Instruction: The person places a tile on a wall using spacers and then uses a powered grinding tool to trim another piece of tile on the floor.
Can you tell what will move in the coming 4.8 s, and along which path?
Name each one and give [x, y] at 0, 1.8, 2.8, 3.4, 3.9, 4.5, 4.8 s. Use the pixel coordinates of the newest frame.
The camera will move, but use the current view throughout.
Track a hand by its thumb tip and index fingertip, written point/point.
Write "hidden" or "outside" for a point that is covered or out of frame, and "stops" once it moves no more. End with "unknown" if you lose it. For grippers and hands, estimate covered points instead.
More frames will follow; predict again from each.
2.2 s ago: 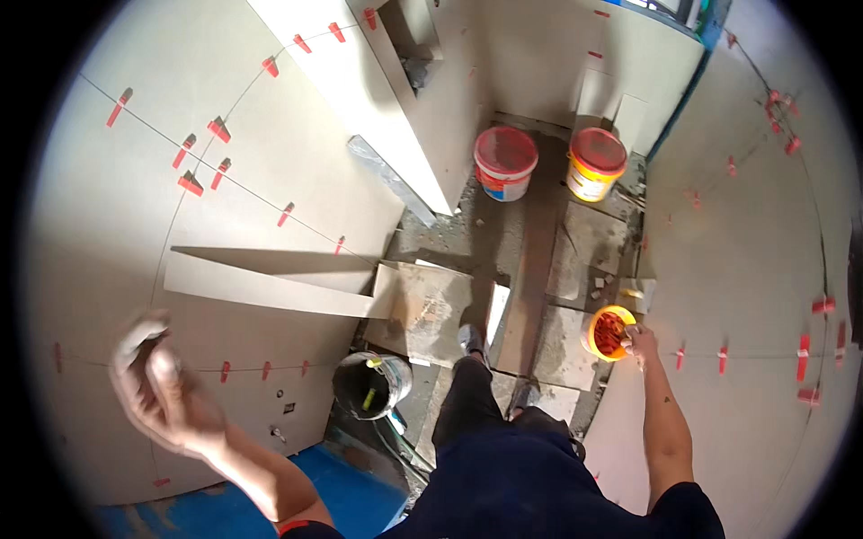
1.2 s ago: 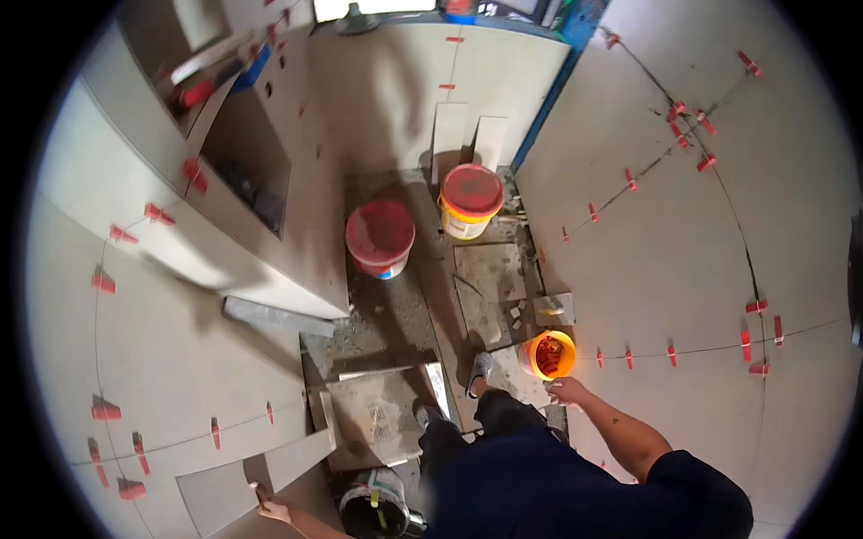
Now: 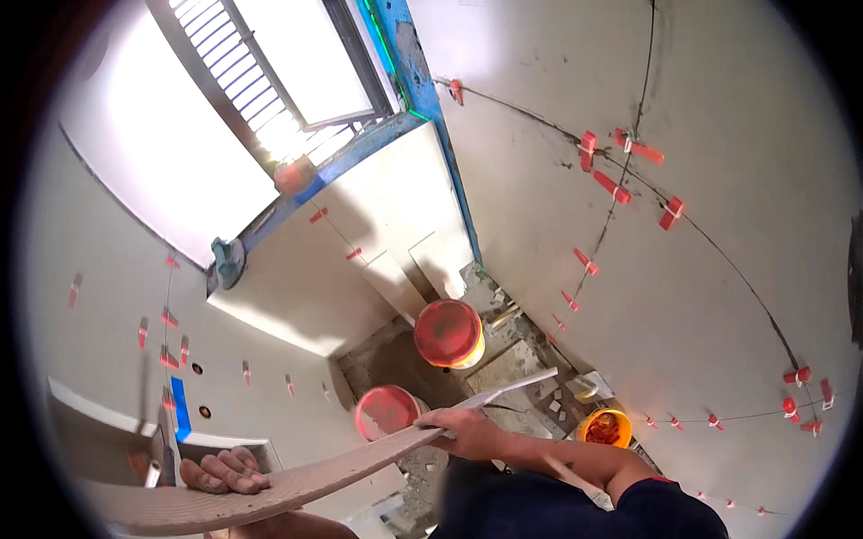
long L-shaped beige tile: [321, 480] [550, 520] outside outside [500, 527] [489, 436] [532, 361]
yellow bucket with red lid: [449, 334] [449, 334] [483, 382] [544, 487] stops
left hand: [202, 491]/[217, 475] [392, 358]/[411, 371] [487, 396]/[481, 395] [544, 503]/[536, 502] [525, 456]/[521, 451] [461, 417]/[500, 410] [464, 323]/[469, 316]
right hand: [429, 445]/[417, 423] [523, 522]/[528, 526] outside outside outside [508, 421]/[521, 420] [494, 354]/[508, 348]

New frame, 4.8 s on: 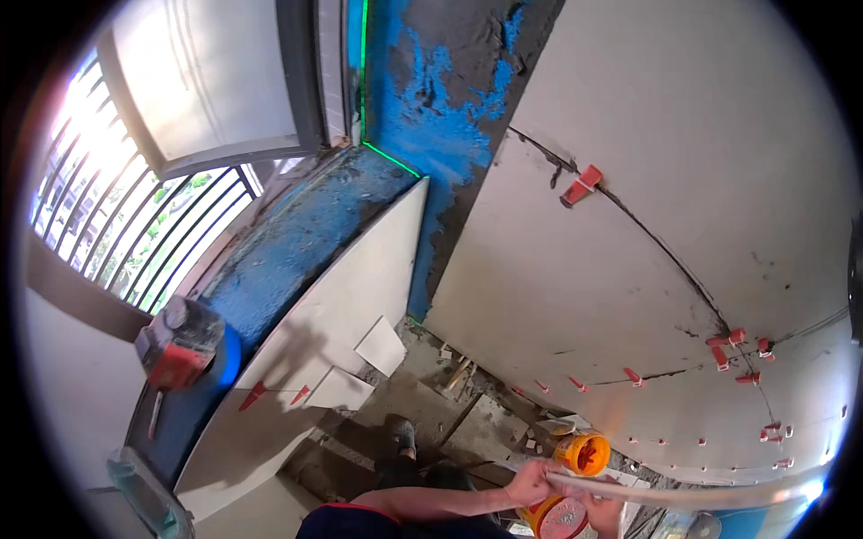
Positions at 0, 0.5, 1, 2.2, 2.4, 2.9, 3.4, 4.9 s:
long L-shaped beige tile: [647, 496] [738, 433] [713, 323] outside outside outside [725, 445] [520, 165]
left hand: [565, 487]/[565, 479] [594, 476]/[591, 459] [638, 490]/[619, 491] [562, 486]/[569, 487] [557, 474]/[561, 482] [549, 466]/[563, 472] [499, 396]/[499, 414] [528, 114]/[522, 73]
right hand: [584, 491]/[595, 481] [572, 508]/[564, 507] [563, 518]/[553, 514] unknown

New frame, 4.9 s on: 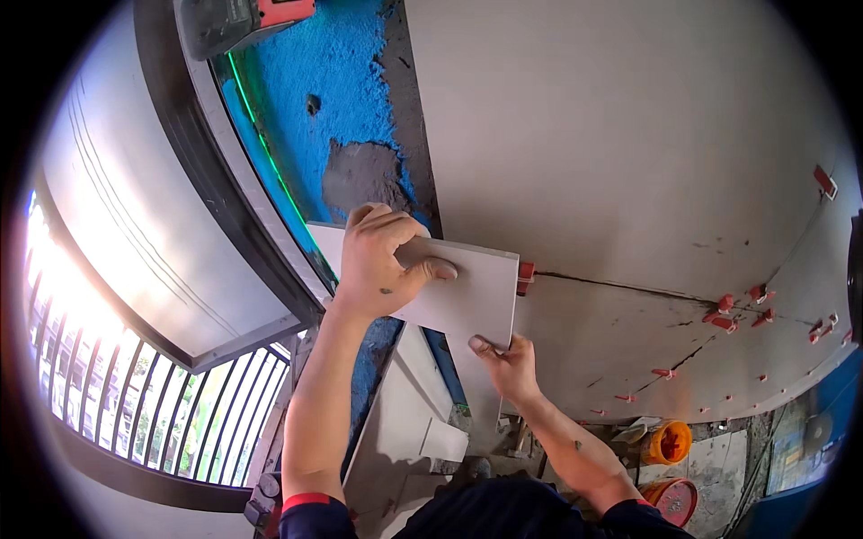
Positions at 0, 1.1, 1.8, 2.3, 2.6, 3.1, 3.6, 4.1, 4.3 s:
long L-shaped beige tile: [461, 299] [429, 307] [422, 305] [427, 312] [423, 309] [370, 266] stops
left hand: [441, 275]/[421, 247] [395, 303]/[420, 314] [378, 285]/[410, 302] [379, 283]/[408, 298] [376, 280]/[407, 301] [379, 277]/[399, 287] [377, 276]/[402, 290] [371, 280]/[401, 304] [373, 282]/[403, 304]
right hand: [472, 342]/[477, 340] [462, 291]/[481, 273] [420, 263]/[438, 254] [410, 258]/[419, 256] [401, 253]/[413, 250] [400, 258]/[411, 251] [407, 271]/[413, 257] stops

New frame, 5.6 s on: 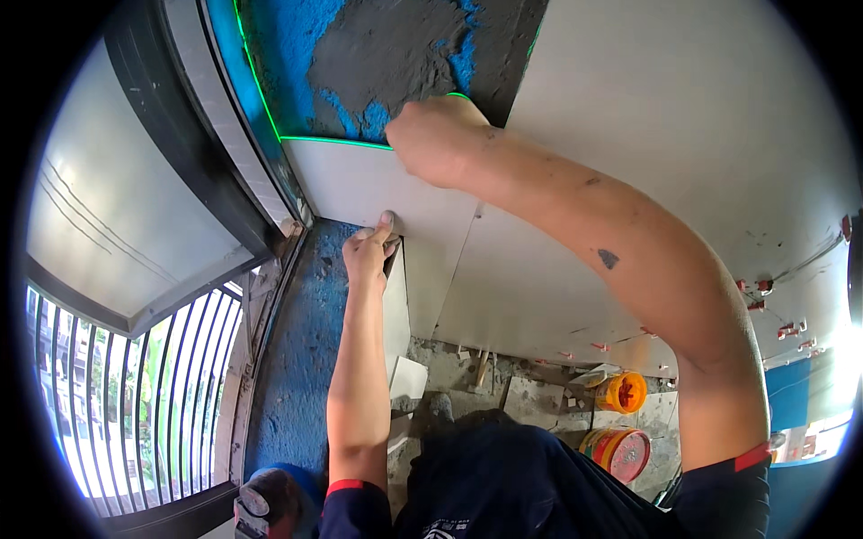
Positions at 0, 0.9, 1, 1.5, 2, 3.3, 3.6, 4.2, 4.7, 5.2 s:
long L-shaped beige tile: [411, 212] [411, 216] [411, 217] [415, 212] [413, 211] [422, 208] [427, 203] [413, 212] [414, 213] [414, 227]
left hand: [387, 214]/[386, 233] [367, 212]/[379, 229] [364, 211]/[378, 228] [357, 209]/[373, 219] [356, 209]/[373, 218] [355, 208]/[375, 219] [353, 210]/[373, 222] [348, 209]/[372, 219] [346, 211]/[366, 220] [336, 209]/[359, 225]
right hand: [426, 159]/[424, 158] [432, 165]/[434, 171] [431, 163]/[433, 169] [423, 157]/[422, 150] [427, 159]/[433, 144] [495, 179]/[490, 226] [482, 231]/[491, 246] [466, 175]/[478, 168] [478, 180]/[471, 170] [457, 179]/[449, 170]

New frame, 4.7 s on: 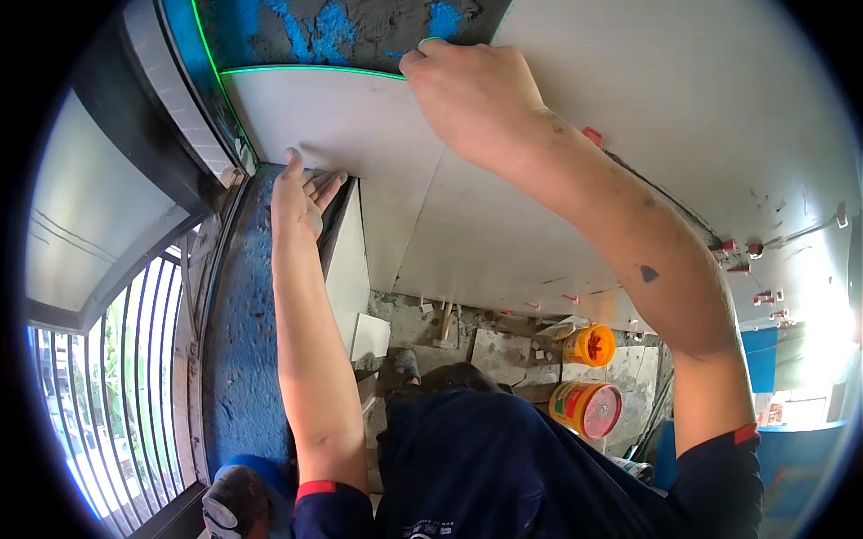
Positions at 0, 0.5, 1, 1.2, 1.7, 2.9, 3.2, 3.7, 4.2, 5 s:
long L-shaped beige tile: [371, 146] [371, 162] [363, 161] [368, 148] [365, 149] [366, 146] [362, 148] [362, 143] [376, 141] [380, 140]
right hand: [451, 101]/[443, 90] [426, 99]/[417, 89] [420, 104]/[412, 96] [438, 112]/[431, 106] [446, 98]/[439, 77] [451, 94]/[442, 89] [442, 93]/[436, 82] [445, 92]/[440, 78] [481, 115]/[478, 99] [493, 207]/[456, 153]

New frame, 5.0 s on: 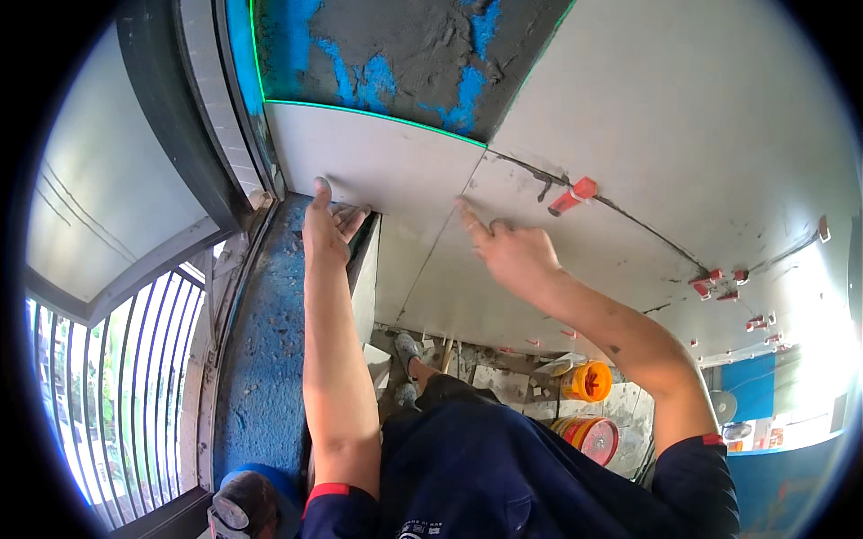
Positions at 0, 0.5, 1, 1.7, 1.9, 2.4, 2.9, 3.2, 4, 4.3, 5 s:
right hand: [499, 245]/[469, 196] [483, 249]/[465, 197] [487, 244]/[467, 194] [507, 155]/[499, 141] [507, 153]/[497, 144] [503, 151]/[494, 144] [495, 149]/[492, 146] [496, 151]/[493, 144] [494, 154]/[494, 147] [499, 157]/[500, 150] [495, 154]/[491, 146]

